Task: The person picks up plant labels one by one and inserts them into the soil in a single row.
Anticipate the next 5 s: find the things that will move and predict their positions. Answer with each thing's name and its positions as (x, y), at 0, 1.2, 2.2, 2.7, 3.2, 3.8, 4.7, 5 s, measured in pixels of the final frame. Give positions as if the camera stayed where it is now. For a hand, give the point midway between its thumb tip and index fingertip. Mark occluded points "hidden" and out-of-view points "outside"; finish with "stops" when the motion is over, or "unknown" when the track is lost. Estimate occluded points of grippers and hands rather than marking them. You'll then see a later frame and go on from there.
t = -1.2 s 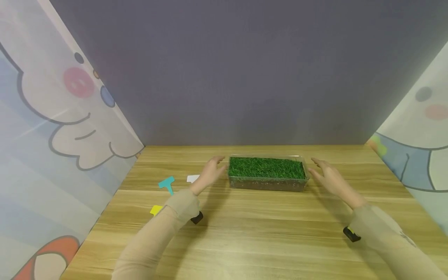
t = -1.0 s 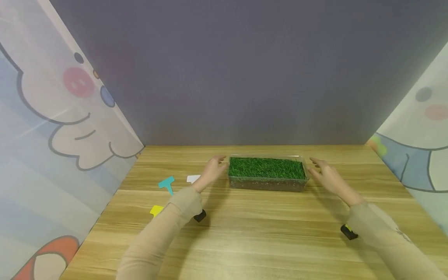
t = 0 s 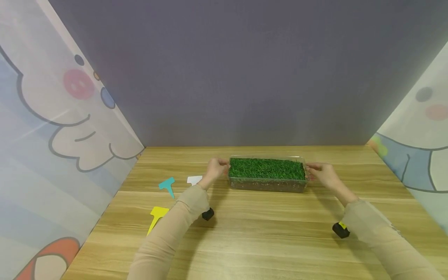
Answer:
white plant label: (194, 180) (194, 180) (194, 180) (194, 180) (194, 180) (194, 180) (206, 167) (206, 167)
left hand: (229, 166) (229, 167) (227, 169) (217, 170) (206, 171) (201, 171) (201, 174) (201, 175)

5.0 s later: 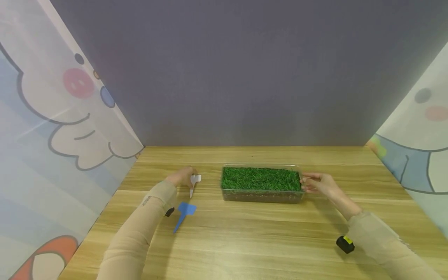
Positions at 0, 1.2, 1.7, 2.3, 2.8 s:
white plant label: (195, 180) (193, 178) (193, 178) (199, 173) (205, 169)
left hand: (192, 184) (191, 179) (191, 176) (197, 171) (203, 167)

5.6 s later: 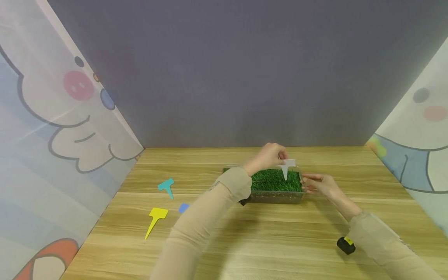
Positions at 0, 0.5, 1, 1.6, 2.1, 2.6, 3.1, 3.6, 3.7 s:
white plant label: (286, 166) (287, 169) (287, 172) (289, 174) (289, 175) (290, 175) (289, 174) (287, 174) hidden
left hand: (290, 164) (292, 168) (292, 172) (294, 174) (294, 176) (295, 176) (295, 175) (296, 172) unknown

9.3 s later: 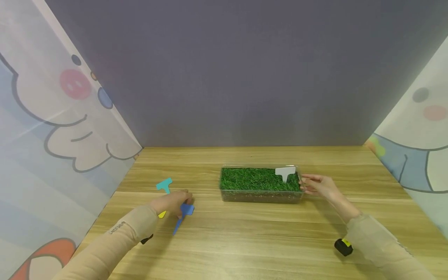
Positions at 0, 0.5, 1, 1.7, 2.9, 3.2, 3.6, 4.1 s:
blue plant label: (186, 211) (186, 210) (187, 207) (193, 197) (218, 171) (224, 169) (231, 166) (243, 164)
left hand: (181, 217) (181, 215) (185, 209) (191, 198) (216, 173) (221, 169) (230, 166) (242, 164)

